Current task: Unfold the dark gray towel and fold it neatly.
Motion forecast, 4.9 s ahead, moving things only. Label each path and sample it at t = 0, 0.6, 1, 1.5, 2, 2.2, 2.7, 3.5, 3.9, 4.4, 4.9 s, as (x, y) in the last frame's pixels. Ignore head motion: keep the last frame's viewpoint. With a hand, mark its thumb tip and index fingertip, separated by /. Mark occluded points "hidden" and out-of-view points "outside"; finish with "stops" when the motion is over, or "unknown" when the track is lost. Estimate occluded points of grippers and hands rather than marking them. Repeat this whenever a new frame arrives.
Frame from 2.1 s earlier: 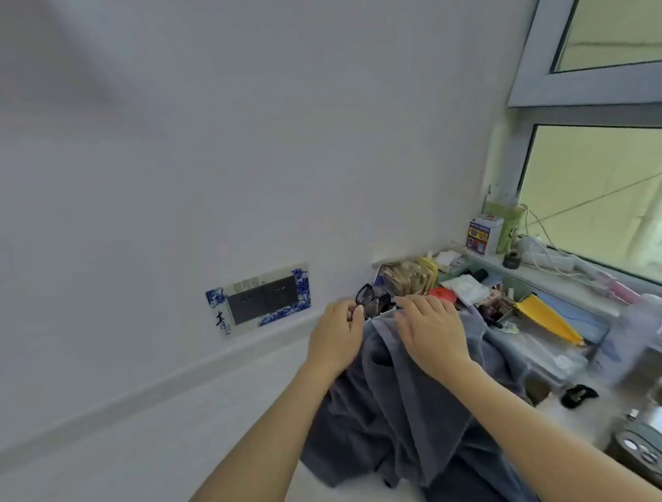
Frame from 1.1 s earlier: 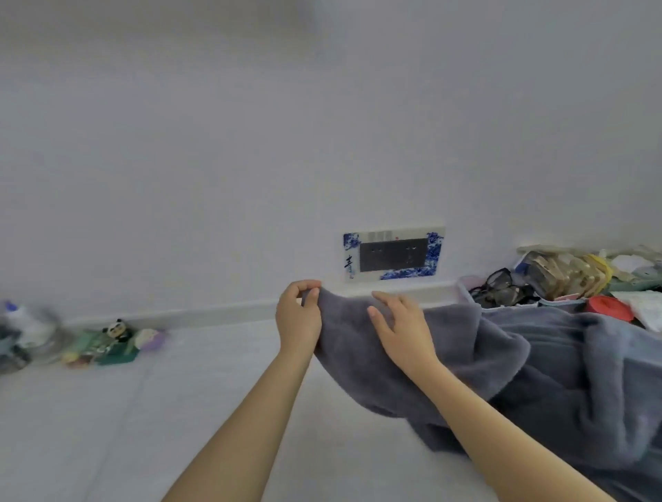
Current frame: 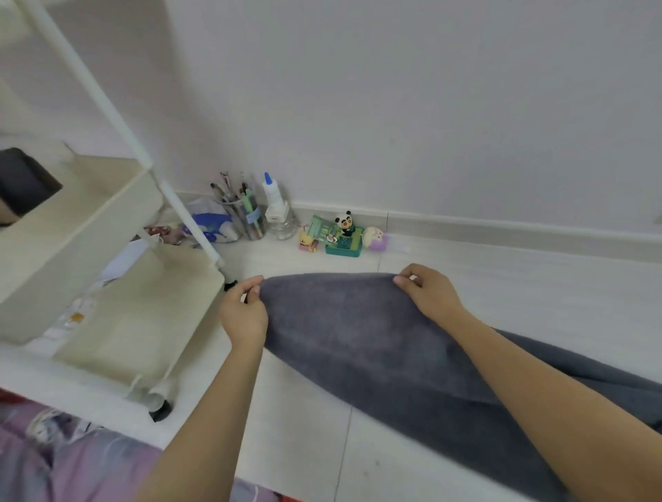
dark gray towel: (434, 378) (370, 345) (375, 346) (376, 331) (380, 339) (386, 338) (368, 352) (357, 338) (386, 343) (380, 356) (403, 364)
left hand: (252, 288)/(260, 278) (252, 299)/(241, 291) (256, 328)/(237, 318) (253, 366)/(234, 371) (248, 320)/(238, 324) (240, 345)/(230, 328) (222, 396)/(217, 380) (267, 375)/(258, 350) (291, 405)/(285, 399) (304, 395)/(304, 373) (344, 380)/(328, 345)
right hand: (395, 275)/(396, 284) (354, 276)/(351, 259) (328, 314)/(331, 292) (298, 354)/(305, 347) (307, 314)/(308, 308) (310, 349)/(316, 329) (302, 317)/(301, 305) (301, 372)/(306, 363) (360, 399)/(363, 392) (350, 396)/(342, 371) (415, 386)/(418, 351)

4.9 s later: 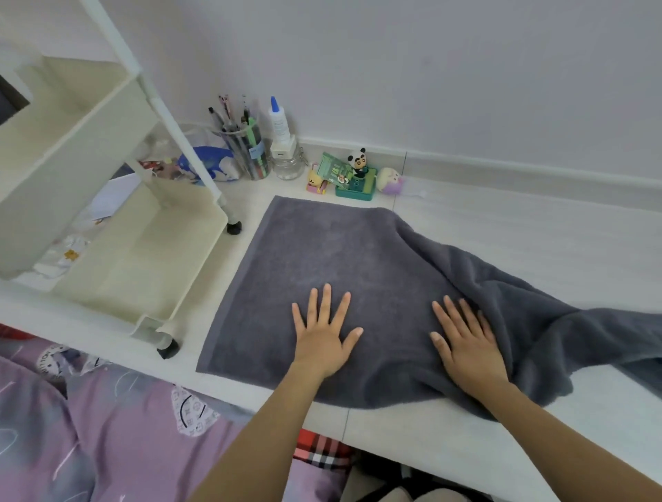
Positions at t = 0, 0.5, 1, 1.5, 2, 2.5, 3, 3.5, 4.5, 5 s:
dark gray towel: (424, 311) (440, 316) (451, 321) (531, 344) (547, 344) (530, 345) (523, 334) (505, 325) (545, 325) (535, 325)
left hand: (362, 324)/(346, 289) (403, 316)/(388, 281) (532, 293)/(528, 270) (577, 294)/(557, 268) (565, 289)/(548, 259) (585, 340)/(584, 307) (585, 315)/(586, 284) (561, 333)/(556, 303) (627, 279)/(607, 272) (631, 291)/(606, 308)
right hand: (436, 333)/(438, 299) (448, 326)/(449, 312) (550, 330)/(546, 319) (611, 341)/(608, 358) outside (618, 392)/(595, 380) (595, 418)/(601, 390) (633, 404)/(625, 418) (595, 344)/(614, 337) (602, 344)/(626, 327)

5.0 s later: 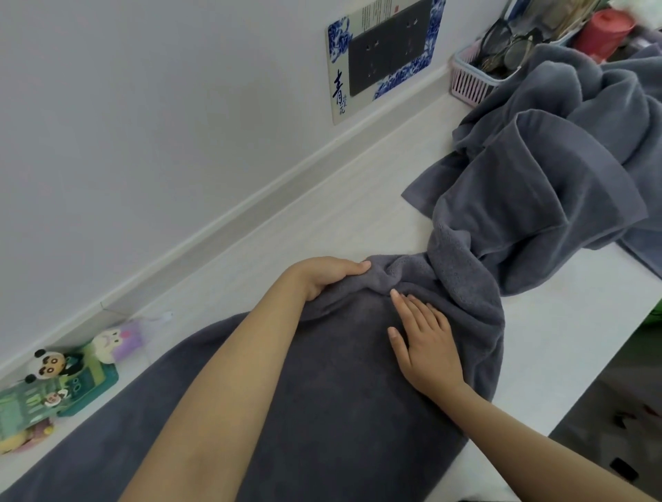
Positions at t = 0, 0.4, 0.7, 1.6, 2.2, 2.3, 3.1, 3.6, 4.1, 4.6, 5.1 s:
dark gray towel: (346, 357) (350, 336) (358, 333) (448, 303) (453, 301) (470, 300) (617, 229) outside (632, 183) (321, 444) (322, 419)
left hand: (371, 264)/(372, 287) (360, 241)/(352, 243) (371, 256)/(366, 247) (483, 166)/(508, 198) (505, 139)/(527, 158) (563, 128)/(562, 127) (575, 14)/(549, 15) outside outside (128, 284)/(154, 299) outside/(220, 484)
right hand: (392, 324)/(393, 290) (391, 323)/(398, 288) (397, 317)/(403, 288) (578, 150)/(585, 149) (549, 168)/(536, 175) (564, 158)/(551, 170) outside outside outside (276, 382)/(297, 415) (228, 460)/(215, 475)

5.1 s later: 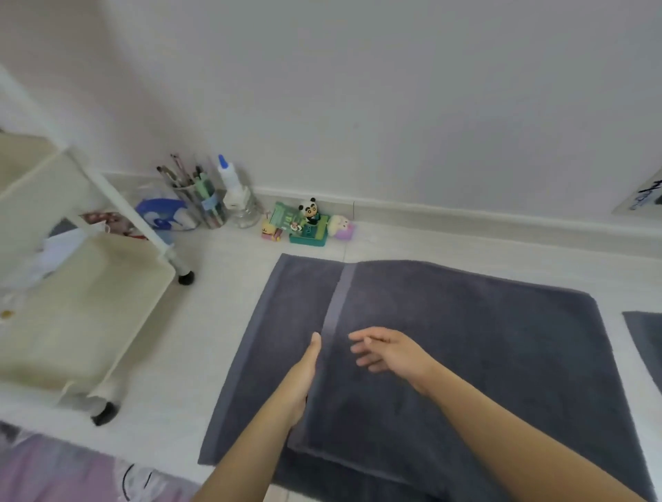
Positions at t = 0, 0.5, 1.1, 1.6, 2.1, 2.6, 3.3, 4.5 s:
dark gray towel: (434, 378) (411, 396) (339, 393) (329, 380) (340, 375) (334, 354) (345, 355) (391, 367)
left hand: (325, 327)/(332, 351) (318, 393)/(330, 384) (219, 412)/(221, 435) (208, 412)/(208, 427) (252, 388)/(237, 365) (247, 381)/(235, 362) (279, 330)/(266, 315) (369, 290)/(355, 267)
right hand: (365, 338)/(349, 339) (307, 340)/(318, 346) (250, 343)/(264, 331) (231, 341)/(246, 337) (253, 333)/(272, 319) (261, 269)/(275, 259) (306, 299)/(308, 288) (509, 285)/(536, 305)

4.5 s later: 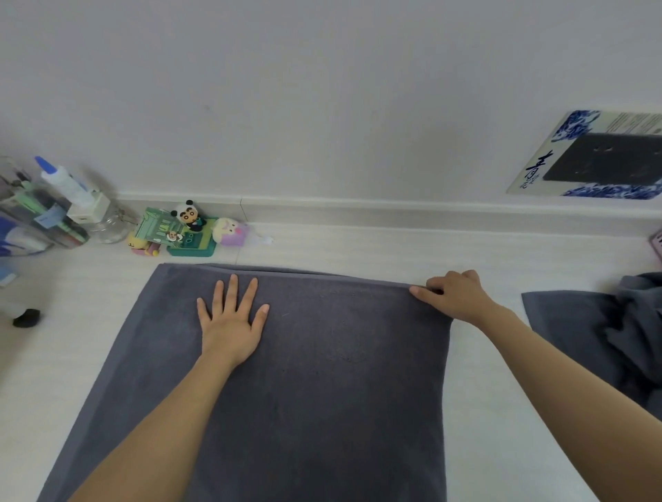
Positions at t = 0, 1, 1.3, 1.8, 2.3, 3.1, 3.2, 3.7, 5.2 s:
dark gray towel: (284, 393) (293, 387) (284, 406) (278, 400) (280, 399) (274, 408) (273, 407) (266, 408) (283, 407)
left hand: (263, 302)/(250, 276) (364, 334)/(353, 302) (334, 375)/(321, 335) (335, 441)/(326, 396) (334, 442)/(325, 397) (336, 465)/(330, 396) (335, 466)/(328, 397) (328, 479)/(327, 400) (343, 485)/(345, 427)
right hand: (412, 284)/(440, 303) (432, 307)/(442, 311) (442, 377)/(469, 354) (443, 446)/(439, 440) (482, 458)/(498, 461) outside outside outside outside/(449, 448)

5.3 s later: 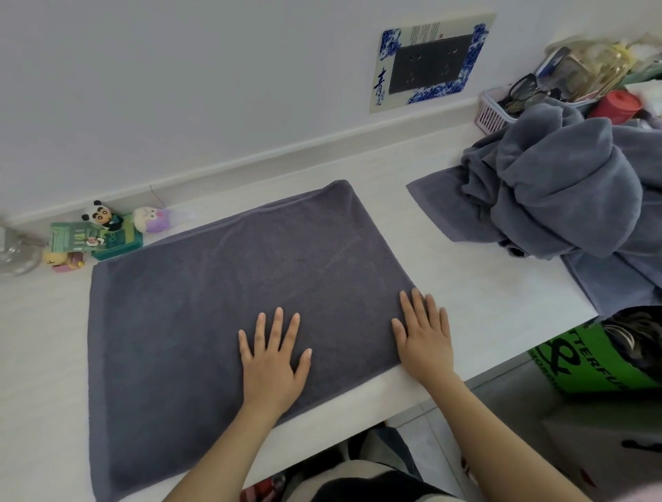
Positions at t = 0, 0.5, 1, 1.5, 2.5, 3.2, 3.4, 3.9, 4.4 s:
dark gray towel: (257, 323) (266, 318) (276, 295) (273, 288) (278, 290) (283, 292) (286, 302) (301, 314) (301, 314)
left hand: (306, 347)/(291, 319) (296, 316)/(277, 290) (308, 246)/(294, 225) (306, 245)/(294, 226) (295, 238)/(285, 223) (226, 307)/(214, 296) (222, 341)/(211, 319) (264, 466)/(262, 424) (264, 435)/(260, 425)
right hand: (396, 317)/(405, 290) (367, 304)/(366, 281) (357, 217)/(358, 200) (331, 169)/(333, 171) (328, 215)/(325, 207) (289, 331)/(291, 331) (304, 351)/(303, 325) (311, 427)/(309, 405) (308, 453)/(307, 428)

